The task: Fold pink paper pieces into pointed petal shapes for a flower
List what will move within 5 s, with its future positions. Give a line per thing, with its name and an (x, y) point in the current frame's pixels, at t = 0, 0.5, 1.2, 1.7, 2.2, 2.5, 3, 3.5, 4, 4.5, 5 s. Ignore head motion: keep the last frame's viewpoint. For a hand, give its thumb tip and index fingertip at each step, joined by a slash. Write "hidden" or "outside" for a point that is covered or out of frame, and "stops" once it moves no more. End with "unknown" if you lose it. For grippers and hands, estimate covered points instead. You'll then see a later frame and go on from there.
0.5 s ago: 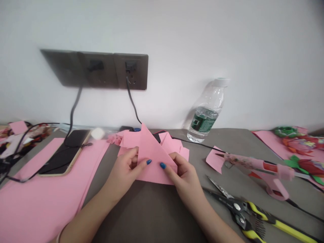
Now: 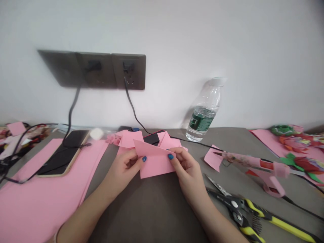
pink paper piece with a pointed corner: (156, 161) (154, 179) (153, 186) (151, 195) (148, 201) (153, 199) (161, 187) (161, 183) (157, 177) (153, 181) (159, 178)
left hand: (144, 158)/(138, 170) (137, 161)/(152, 165) (154, 166)/(151, 175) (156, 169)/(142, 181) (155, 172)/(137, 181) (156, 173)/(138, 183) (153, 172)/(141, 185) (143, 157)/(144, 171) outside unknown
right hand: (169, 153)/(166, 154) (174, 155)/(171, 158) (161, 160)/(165, 169) (161, 161)/(166, 174) (158, 164)/(164, 177) (163, 158)/(171, 174) (164, 159)/(168, 169) (172, 152)/(174, 166) (171, 150)/(170, 161) (164, 153)/(172, 166) (172, 147)/(171, 159)

